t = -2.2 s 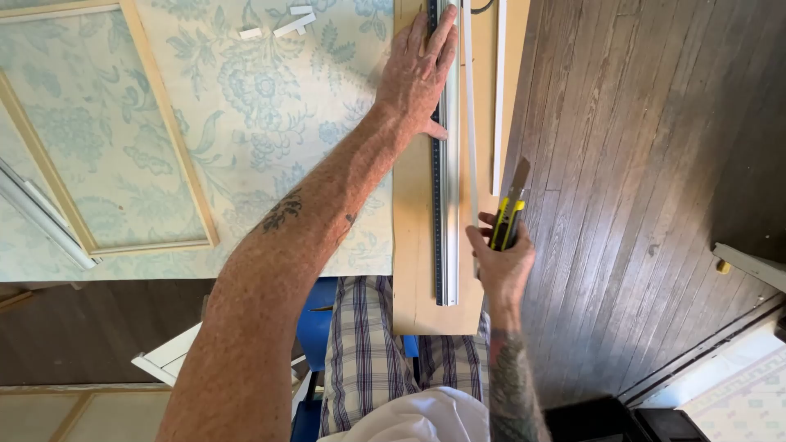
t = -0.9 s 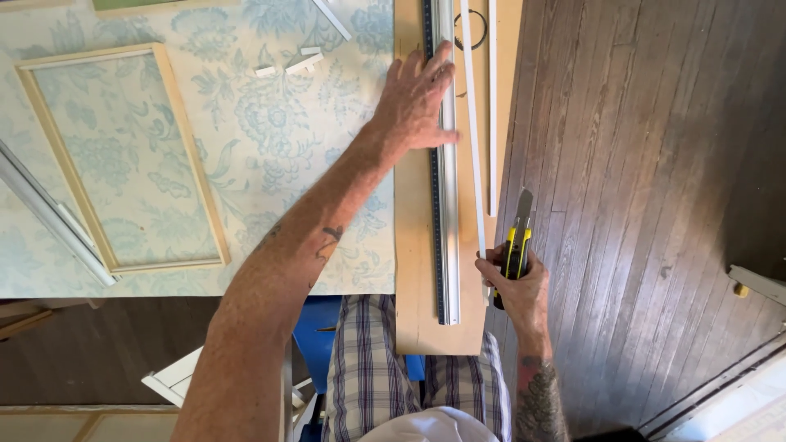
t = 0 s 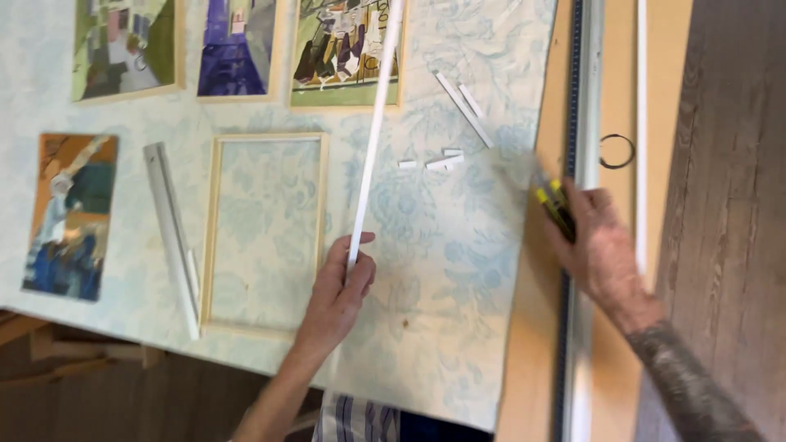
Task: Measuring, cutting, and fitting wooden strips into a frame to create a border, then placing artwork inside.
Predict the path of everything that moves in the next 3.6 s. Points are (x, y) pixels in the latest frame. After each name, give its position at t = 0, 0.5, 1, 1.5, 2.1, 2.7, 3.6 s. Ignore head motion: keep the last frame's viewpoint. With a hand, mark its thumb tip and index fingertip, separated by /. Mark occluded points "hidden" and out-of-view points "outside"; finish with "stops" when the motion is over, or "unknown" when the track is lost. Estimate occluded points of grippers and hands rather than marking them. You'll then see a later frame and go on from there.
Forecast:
yellow and black utility knife: (555, 203) (535, 202) (535, 202) (535, 202) hidden hidden hidden
light wooden frame: (264, 233) (264, 233) (272, 224) (340, 315) (286, 329) (274, 309) (306, 300)
long thin white strip: (375, 129) (481, 281) (532, 317) (564, 338) (339, 374) (346, 372) (331, 373)
left hand: (367, 262)/(373, 242) (379, 328)/(395, 323) (333, 218)/(334, 219) (351, 371)/(355, 361) (290, 386)/(286, 389) (276, 367)/(279, 361) (297, 370)/(292, 359)
right hand: (547, 230)/(564, 185) (446, 287)/(404, 276) unknown

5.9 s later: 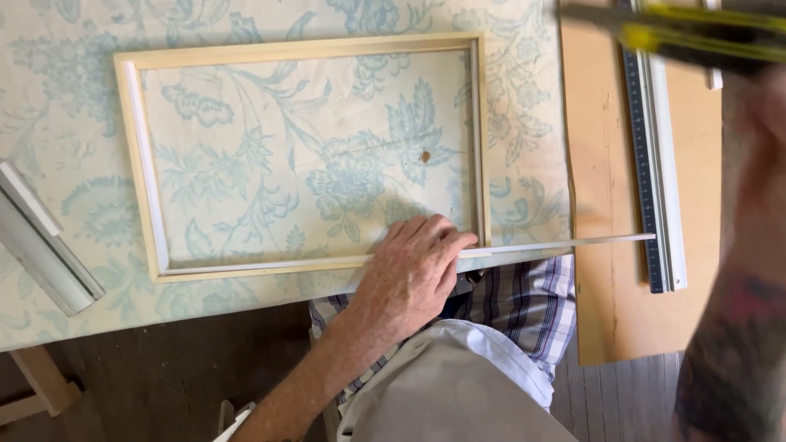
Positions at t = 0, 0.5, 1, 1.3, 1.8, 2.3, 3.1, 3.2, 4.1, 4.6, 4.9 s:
yellow and black utility knife: hidden (580, 356) (508, 335) (505, 334) (504, 334) (501, 333) (501, 332) (519, 331) (671, 281) (673, 129) (671, 181)
long thin white strip: (411, 254) (421, 260) (424, 260) (420, 259) (422, 257) (423, 258) (427, 258) (429, 255) (472, 226) (676, 353) (647, 348)
long metal ruler with dark scale: (651, 153) (651, 153) (651, 153) (651, 153) (651, 153) (651, 153) (651, 153) (651, 153) (649, 95) outside outside
left hand: (455, 262)/(469, 242) (457, 272)/(470, 252) (445, 269)/(476, 251) (441, 260)/(475, 250) (441, 257)/(475, 249) (448, 263)/(475, 250) (436, 256)/(476, 251) (440, 256)/(480, 248) (450, 235)/(474, 218) (595, 349)/(639, 349) (562, 349)/(606, 341)

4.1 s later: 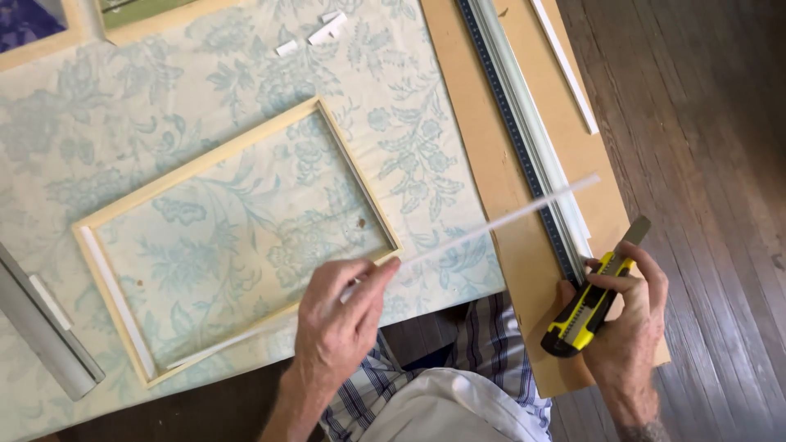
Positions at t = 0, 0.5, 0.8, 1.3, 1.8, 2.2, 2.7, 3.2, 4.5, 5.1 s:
yellow and black utility knife: (596, 295) (550, 165) (559, 207) (538, 123) (778, 276) (591, 315) (545, 296) (538, 286) stops
long thin white strip: (393, 268) (513, 347) (511, 349) (503, 347) (483, 264) (483, 260) (486, 252) stops
long metal ruler with dark scale: (526, 141) (506, 64) (504, 71) (479, 23) (484, 70) stops
left hand: (380, 279)/(388, 261) (459, 354)/(474, 345) (449, 361)/(469, 347) (468, 361)/(478, 340) (510, 260)/(518, 249) (516, 248)/(517, 246) (511, 243)/(514, 241) (512, 245)/(518, 244) (513, 246)/(515, 246) (507, 241)/(518, 244)
right hand: (565, 288)/(598, 275) (552, 147)/(557, 130) (531, 205)/(559, 183) (542, 107)/(551, 87) outside (575, 334)/(607, 286) (539, 312)/(544, 271) (540, 308)/(539, 266) stops

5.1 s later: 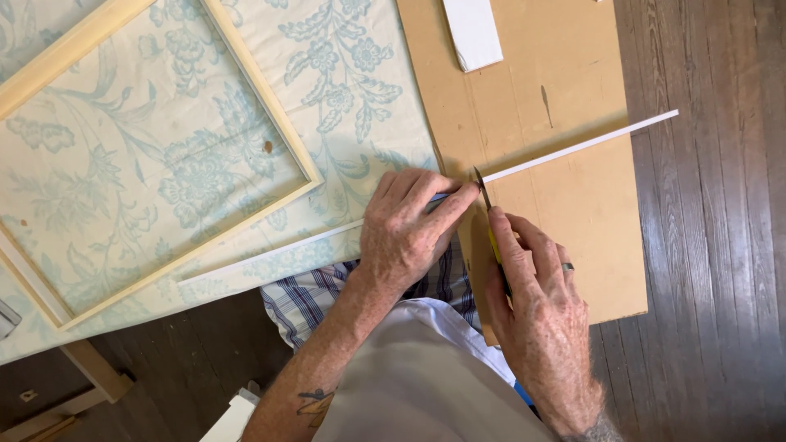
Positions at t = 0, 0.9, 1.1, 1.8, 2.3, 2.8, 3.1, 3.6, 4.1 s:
yellow and black utility knife: (495, 239) (493, 226) (496, 230) (501, 232) (501, 237) (564, 188) (416, 62) hidden hidden
long thin white strip: (432, 199) (430, 201) (428, 201) (423, 198) (423, 198) (314, 236) (272, 306) (247, 220) (352, 182)
short white strip offcut: hidden hidden hidden hidden hidden (579, 133) (536, 166) stops
left hand: (461, 182)/(473, 187) (466, 185)/(468, 187) (466, 186)/(468, 186) (461, 189)/(499, 172) (457, 185)/(500, 173) (454, 191)/(483, 168) (449, 250)/(449, 254) (337, 160)/(332, 178) (339, 176)/(325, 152)
right hand: (500, 270)/(496, 215) (488, 266)/(493, 215) (492, 268)/(492, 216) (514, 278)/(492, 212) (501, 284)/(495, 224) (534, 213)/(566, 135) (413, 96)/outside unknown

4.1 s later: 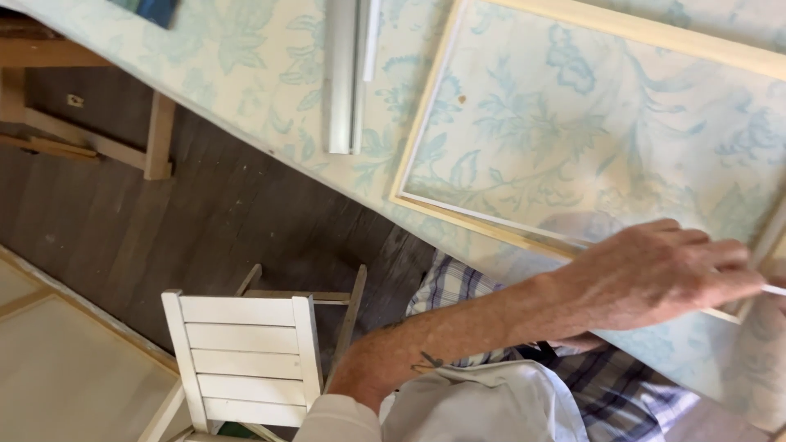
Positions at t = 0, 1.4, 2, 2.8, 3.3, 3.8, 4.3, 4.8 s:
light wooden frame: (602, 147) (602, 147) (602, 147) (602, 147) (600, 166) (607, 163) (606, 158) (600, 153)
long thin white strip: (577, 242) (569, 247) (560, 245) (538, 244) (541, 259) (548, 258) (547, 253) (566, 251)
left hand: (716, 295)/(758, 283) (655, 287)/(702, 291) (653, 289)/(692, 293) (664, 283)/(692, 290) (455, 248)/(491, 219) (420, 204)/(413, 207) (402, 194)/(424, 200) (504, 326)/(505, 262)
right hand: (758, 282)/(750, 274) (747, 306)/(720, 281) (734, 305)/(713, 298) (716, 328)/(690, 292) (689, 322)/(682, 297) (694, 318)/(687, 298) (689, 323)/(689, 299) (764, 159)/outside

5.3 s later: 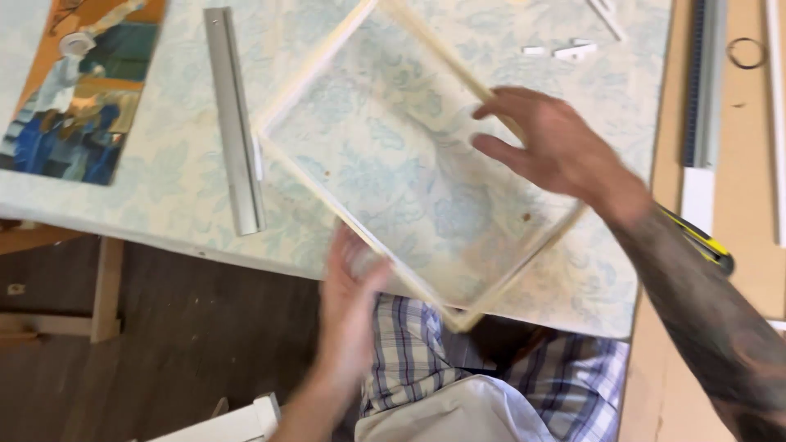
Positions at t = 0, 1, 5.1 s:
yellow and black utility knife: (694, 237) (663, 220) hidden
light wooden frame: (420, 162) (429, 181) (441, 188)
long thin white strip: (356, 227) (460, 115) (459, 129)
long thin white strip: (779, 123) (779, 123) (486, 284)
left hand: (391, 265)/(347, 218) (448, 128)/(473, 102) (433, 276)/(446, 263)
right hand: (477, 141)/(477, 119) (643, 241)/(665, 205) (605, 299)/(584, 280)

